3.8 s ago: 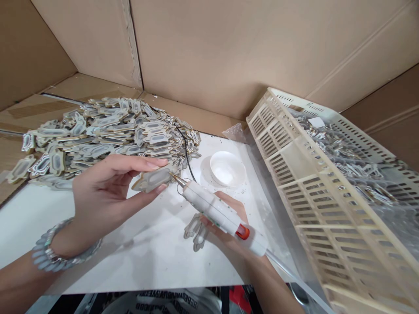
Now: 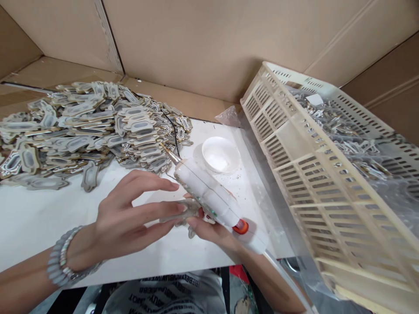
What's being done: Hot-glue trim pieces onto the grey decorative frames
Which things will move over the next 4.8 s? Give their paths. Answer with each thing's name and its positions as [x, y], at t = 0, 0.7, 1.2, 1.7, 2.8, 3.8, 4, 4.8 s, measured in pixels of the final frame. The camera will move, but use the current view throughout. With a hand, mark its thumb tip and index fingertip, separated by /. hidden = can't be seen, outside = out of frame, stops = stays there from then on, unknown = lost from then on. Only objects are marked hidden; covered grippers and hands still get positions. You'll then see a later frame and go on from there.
white hot glue gun: [216, 201] [222, 197] [240, 181] [242, 180] [239, 179] [239, 180] [239, 177] [244, 181]
grey decorative frame: [183, 210] [180, 205] [94, 115] [82, 110] [61, 95] hidden hidden hidden
grey decorative frame: [183, 217] [183, 217] [183, 217] [183, 217] [183, 217] [183, 217] [183, 217] [175, 199]
left hand: [176, 213]/[183, 211] [171, 213]/[168, 186] [96, 125]/[58, 101] [88, 112]/[63, 98] [58, 77]/[30, 66] [70, 76]/[36, 62] [97, 112]/[83, 96] [172, 198]/[181, 188]
right hand: [178, 217]/[183, 210] [183, 214]/[185, 203] [204, 195]/[204, 199] [209, 192]/[199, 182] [207, 190]/[206, 207] [206, 191]/[201, 195] [209, 188]/[202, 191] [211, 188]/[207, 193]

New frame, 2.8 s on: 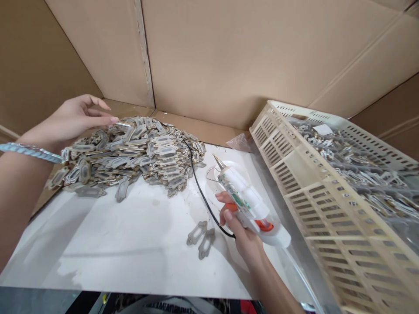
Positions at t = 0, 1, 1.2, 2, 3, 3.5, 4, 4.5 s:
white hot glue gun: [249, 201] [249, 201] [249, 199] [254, 202] [210, 222] stops
grey decorative frame: [197, 233] [197, 233] [197, 233] [192, 214] [162, 179] stops
left hand: [124, 118]/[107, 110] [130, 117]/[109, 107] [148, 143]/[137, 130] [188, 213]/[196, 205] [165, 183]/[167, 182] [164, 184]/[165, 185] [163, 182]/[165, 184] [161, 184]/[167, 181]
right hand: [220, 208]/[219, 224] [220, 208]/[214, 213] [222, 206]/[216, 208] [224, 206]/[220, 211] [209, 219]/[200, 214] stops

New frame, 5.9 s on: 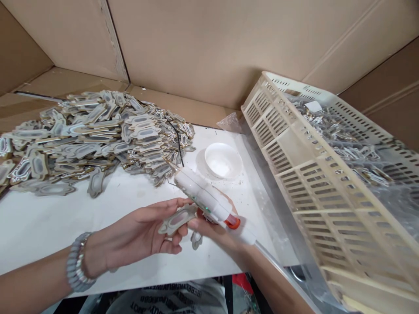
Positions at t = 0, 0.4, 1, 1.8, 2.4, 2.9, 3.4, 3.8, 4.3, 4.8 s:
white hot glue gun: hidden [227, 207] [201, 219] [202, 218] [203, 217] [219, 193] [218, 192] [233, 183] [234, 181] [221, 195]
grey decorative frame: [178, 219] [141, 176] [133, 177] [133, 178] [130, 176] [121, 156] hidden hidden hidden hidden
grey decorative frame: [196, 239] [196, 239] [196, 239] [196, 239] [196, 239] [196, 239] [196, 239] [196, 239] [195, 228] [158, 170]
left hand: [179, 209]/[191, 205] [153, 186]/[148, 168] [148, 183]/[140, 167] [146, 183]/[140, 169] [143, 182]/[135, 170] [132, 159]/[120, 146] unknown

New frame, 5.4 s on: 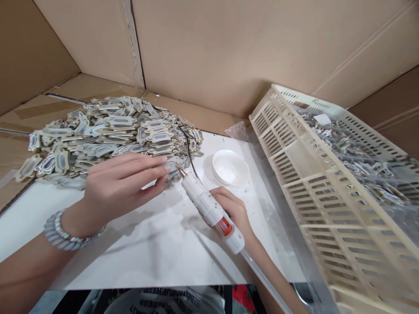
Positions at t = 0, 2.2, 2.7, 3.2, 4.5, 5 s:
white hot glue gun: [211, 210] [229, 201] [226, 208] [234, 204] [213, 212] [214, 212]
grey decorative frame: [164, 169] [196, 205] [195, 215] [192, 210] [166, 173] [166, 173]
left hand: [165, 175]/[167, 176] [188, 209]/[188, 207] [195, 195]/[196, 204] [186, 209]/[196, 198] [168, 177]/[167, 163] [169, 176]/[165, 162]
right hand: [209, 213]/[202, 214] [197, 212]/[201, 205] [194, 224]/[203, 209] [196, 216]/[202, 206] [202, 214]/[206, 220] [203, 214]/[207, 220]

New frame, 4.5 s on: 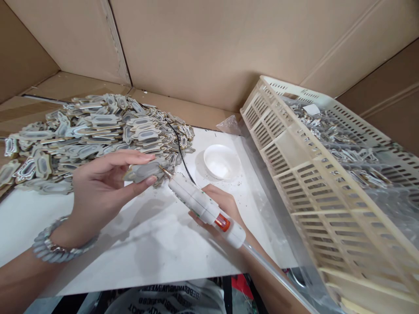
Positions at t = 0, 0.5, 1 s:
white hot glue gun: [204, 208] [205, 208] [209, 199]
right hand: [194, 211]/[197, 216] [194, 211]/[198, 216] [195, 204]/[204, 211]

